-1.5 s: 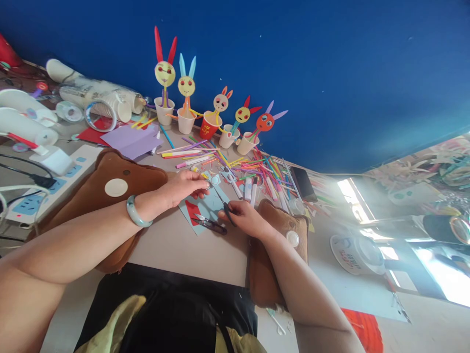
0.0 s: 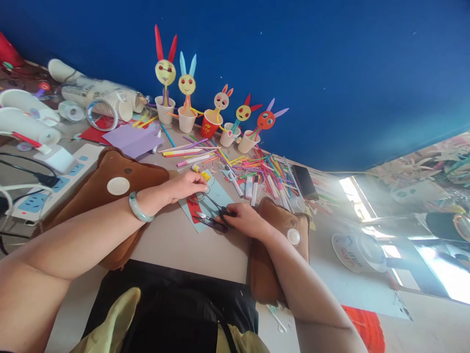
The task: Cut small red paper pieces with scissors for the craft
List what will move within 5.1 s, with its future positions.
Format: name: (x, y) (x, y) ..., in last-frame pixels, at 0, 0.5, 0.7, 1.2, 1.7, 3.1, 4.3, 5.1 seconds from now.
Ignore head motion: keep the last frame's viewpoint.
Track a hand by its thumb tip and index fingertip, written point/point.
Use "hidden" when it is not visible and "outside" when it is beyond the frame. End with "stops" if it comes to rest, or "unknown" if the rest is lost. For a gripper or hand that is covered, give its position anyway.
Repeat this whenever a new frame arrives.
black-handled scissors: (219, 209) (219, 209) (220, 209) (235, 203) (232, 198) (211, 224) (211, 226) (218, 217)
small light blue paper cutout: hidden hidden hidden (200, 173) hidden hidden hidden (198, 188)
light blue paper sheet: (206, 201) (206, 201) (206, 201) (206, 201) (206, 201) (196, 204) (196, 204) (194, 208)
yellow glue stick: (203, 175) (203, 175) (203, 175) (203, 175) (203, 175) (192, 177) (189, 170) (189, 170)
left hand: (211, 190)/(206, 189) (206, 188)/(203, 189) (203, 184)/(200, 187) (200, 172)/(198, 174) (197, 188)/(197, 193) (183, 189)/(182, 191) (178, 200)/(176, 201) (200, 188)/(198, 187)
right hand: (219, 216)/(237, 219) (220, 218)/(238, 218) (223, 218)/(238, 218) (225, 209)/(239, 212) (224, 202)/(239, 208) (218, 233)/(219, 227) (219, 231)/(220, 227) (217, 230)/(228, 222)

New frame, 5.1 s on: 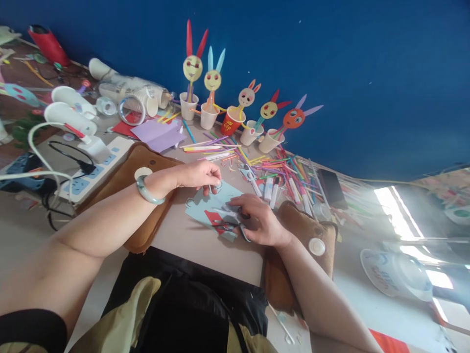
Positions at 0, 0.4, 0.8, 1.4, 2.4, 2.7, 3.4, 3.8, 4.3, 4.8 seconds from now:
black-handled scissors: (236, 217) (258, 193) (254, 195) (256, 195) (248, 199) stops
small light blue paper cutout: (217, 185) (239, 195) (241, 198) (241, 197) (240, 174) stops
left hand: (219, 185)/(217, 184) (239, 193)/(235, 191) (243, 193)/(239, 196) (244, 200)/(236, 203) (242, 178)/(240, 184) stops
right hand: (235, 229)/(246, 223) (248, 198)/(250, 203) (246, 200)/(250, 207) (244, 198)/(250, 204) (237, 208)/(246, 215) (238, 207)/(247, 215) (242, 208)/(247, 216) stops

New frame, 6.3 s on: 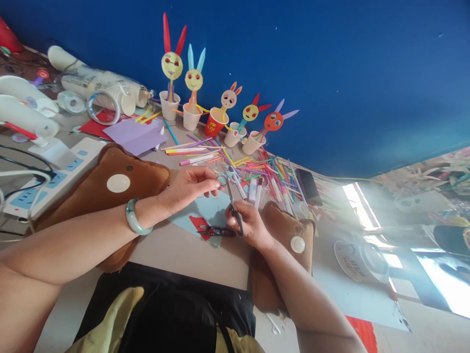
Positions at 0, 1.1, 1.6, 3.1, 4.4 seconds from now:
left hand: (222, 184)/(220, 188) (221, 181)/(217, 187) (219, 181)/(216, 186) (217, 177)/(212, 180) (219, 178)/(209, 183)

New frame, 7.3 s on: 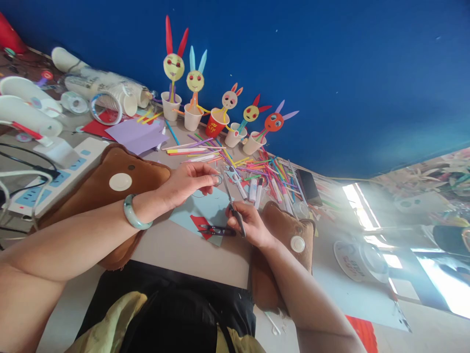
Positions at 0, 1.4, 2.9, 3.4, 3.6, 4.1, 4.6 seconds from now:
left hand: (219, 180)/(217, 178) (222, 184)/(219, 183) (223, 185)/(218, 187) (222, 184)/(217, 187) stops

